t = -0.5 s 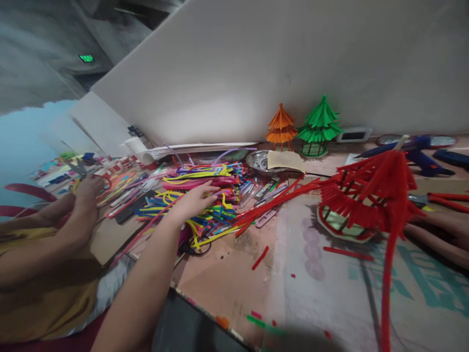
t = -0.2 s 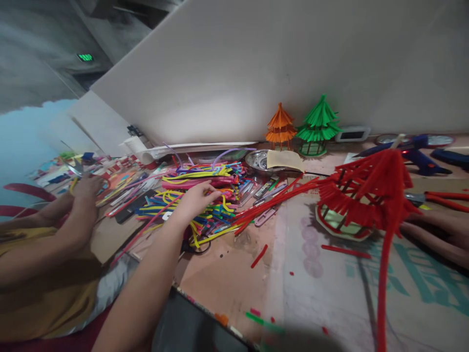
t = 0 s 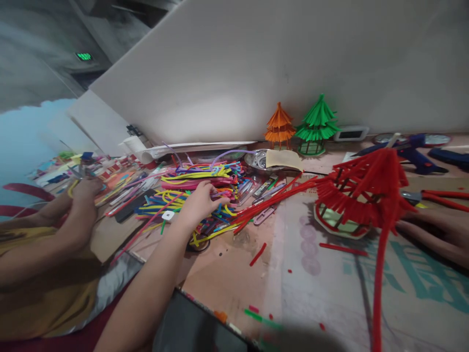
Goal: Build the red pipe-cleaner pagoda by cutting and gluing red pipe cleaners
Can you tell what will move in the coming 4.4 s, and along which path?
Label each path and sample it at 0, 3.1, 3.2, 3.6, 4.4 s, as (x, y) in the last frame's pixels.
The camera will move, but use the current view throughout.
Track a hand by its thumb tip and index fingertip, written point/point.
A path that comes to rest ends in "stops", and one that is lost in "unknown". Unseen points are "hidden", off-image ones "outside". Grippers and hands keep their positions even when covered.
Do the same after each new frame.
multicolored pipe-cleaner bundle, mostly red, pink and yellow: (202, 181) (333, 156) (345, 161) (367, 173) (359, 163)
left hand: (227, 198)/(217, 196) (409, 165)/(369, 146) (412, 172)/(377, 158) (390, 183)/(346, 188) (342, 148)/(377, 152)

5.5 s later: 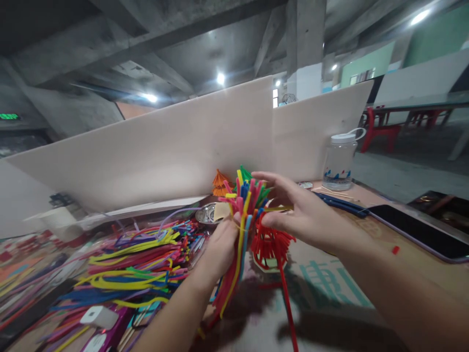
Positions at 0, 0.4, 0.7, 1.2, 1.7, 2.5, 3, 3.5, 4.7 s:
multicolored pipe-cleaner bundle, mostly red, pink and yellow: (238, 230) (240, 235) (244, 232) (239, 232) (231, 235) (244, 248) (272, 242) (132, 241) hidden
multicolored pipe-cleaner bundle, mostly blue and green: (125, 286) (125, 286) (125, 286) (125, 286) (125, 286) (125, 286) (125, 286) (125, 286) (143, 255)
right hand: (254, 213)/(250, 179) (257, 202)/(252, 187) (259, 200)/(254, 186) (259, 195)/(255, 181) unknown

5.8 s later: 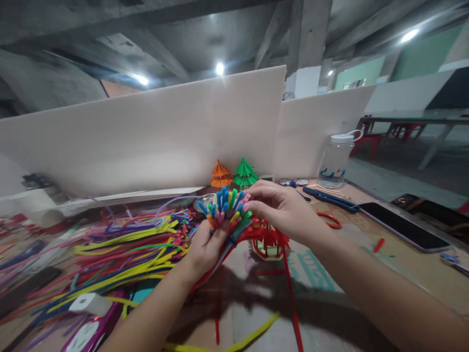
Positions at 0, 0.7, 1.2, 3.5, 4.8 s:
multicolored pipe-cleaner bundle, mostly blue and green: (226, 217) (233, 217) (239, 221) (246, 228) (245, 223)
bunch of pink pipe cleaners: (245, 202) (256, 206) (263, 203) (285, 217) (279, 242)
left hand: (229, 219)/(240, 215) (238, 221)/(246, 218) (241, 228)/(245, 229) (246, 228)/(246, 232) (247, 228)/(252, 233)
right hand: (240, 203)/(238, 202) (245, 210)/(245, 216) (264, 184)/(264, 198) (286, 218)/(269, 217) (267, 228)/(255, 227)

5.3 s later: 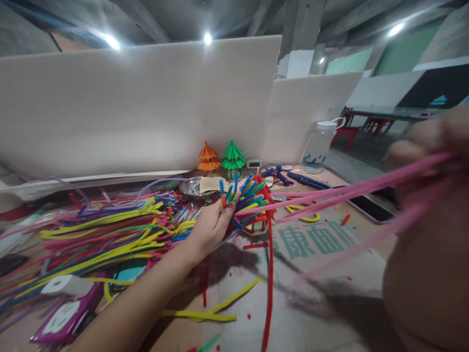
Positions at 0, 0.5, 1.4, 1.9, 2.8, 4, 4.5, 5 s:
bunch of pink pipe cleaners: (268, 213) (271, 210) (282, 209) (290, 209) (271, 216) (263, 219) (376, 182) (307, 186)
left hand: (234, 203)/(240, 203) (237, 212)/(241, 212) (237, 220)/(241, 213) (237, 210)/(237, 206) unknown

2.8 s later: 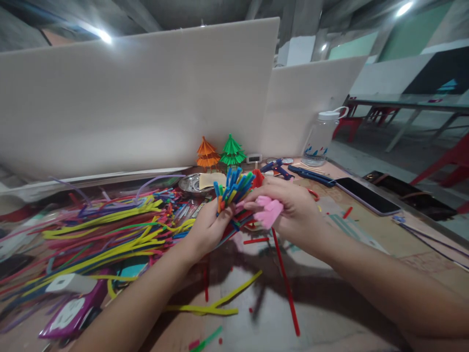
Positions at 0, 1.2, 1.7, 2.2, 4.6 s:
multicolored pipe-cleaner bundle, mostly blue and green: hidden (238, 197) (239, 198) (240, 203) (242, 212)
bunch of pink pipe cleaners: (270, 211) (262, 214) (383, 172) (308, 179) hidden
right hand: (253, 204)/(246, 206) (258, 210)/(246, 210) (404, 122)/(360, 131) (280, 189)/(276, 191) unknown

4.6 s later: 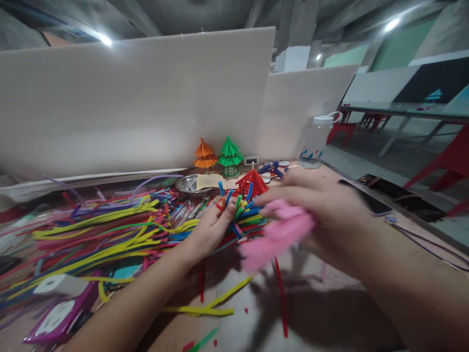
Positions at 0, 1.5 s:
left hand: (237, 202)/(242, 215) (234, 193)/(243, 201)

